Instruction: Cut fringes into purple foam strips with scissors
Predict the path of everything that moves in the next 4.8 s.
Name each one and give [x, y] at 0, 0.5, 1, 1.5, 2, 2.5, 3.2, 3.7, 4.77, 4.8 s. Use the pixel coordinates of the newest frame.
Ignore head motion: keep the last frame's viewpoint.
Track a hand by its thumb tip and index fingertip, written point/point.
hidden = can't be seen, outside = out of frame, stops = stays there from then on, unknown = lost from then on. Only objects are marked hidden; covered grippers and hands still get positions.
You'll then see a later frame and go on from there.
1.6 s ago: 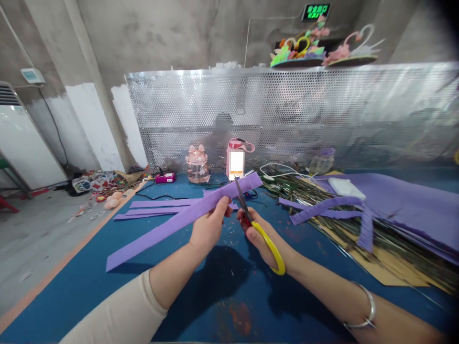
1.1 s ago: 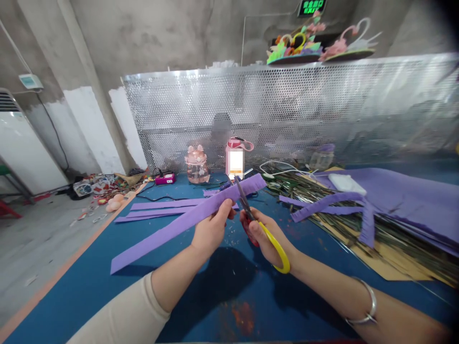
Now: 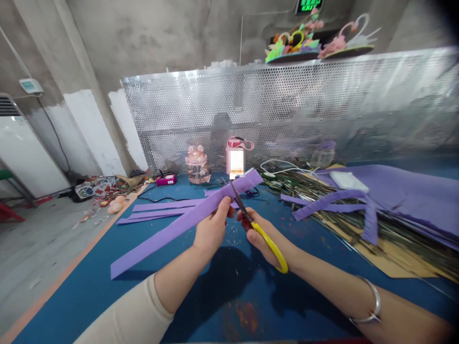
long purple foam strip: [189, 219] [192, 219] [191, 220] [187, 220] [188, 227] [189, 226] [190, 221] [185, 228] [189, 232] [190, 232]
left hand: [227, 197]/[234, 208] [230, 199]/[236, 209] [230, 199]/[236, 207] [226, 196]/[234, 207] [232, 200]/[240, 214] [232, 201]/[241, 210] [225, 196]/[223, 193] [224, 195]/[233, 211] [231, 199]/[241, 210] [231, 200]/[240, 211]
right hand: [247, 231]/[238, 220] [252, 223]/[239, 222] [250, 222]/[242, 226] [251, 231]/[238, 219] [252, 229]/[236, 218] [253, 226]/[243, 229] [252, 222]/[243, 223] [250, 232]/[236, 219] [252, 224]/[242, 226] [252, 224]/[242, 225]

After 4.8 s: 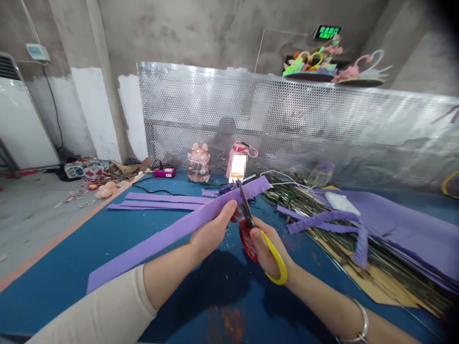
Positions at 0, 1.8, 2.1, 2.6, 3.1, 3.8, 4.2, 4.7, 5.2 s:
long purple foam strip: [185, 227] [187, 225] [187, 225] [188, 225] [189, 225] [184, 222] [191, 223] [189, 224] [192, 213]

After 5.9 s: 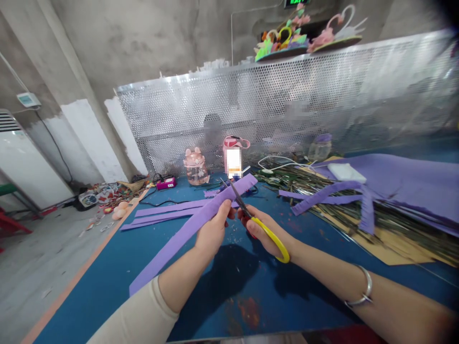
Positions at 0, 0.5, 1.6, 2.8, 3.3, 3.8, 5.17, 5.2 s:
right hand: [247, 222]/[238, 219] [249, 222]/[235, 218] [244, 222]/[240, 225] [249, 230]/[233, 220] [249, 224]/[237, 224] [246, 222]/[242, 228] stops

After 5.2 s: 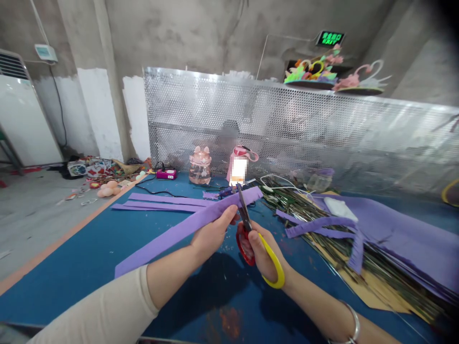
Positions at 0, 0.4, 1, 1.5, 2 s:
long purple foam strip: [191, 225] [189, 224] [186, 230] [188, 227] [203, 215]
left hand: [232, 205]/[238, 217] [230, 202]/[234, 217] [235, 206]/[239, 218] [231, 205]/[234, 219] [274, 261]/[245, 270]
right hand: [250, 231]/[238, 235] [250, 238]/[233, 226] [248, 234]/[231, 224] [243, 231]/[237, 236] [244, 225]/[243, 230]

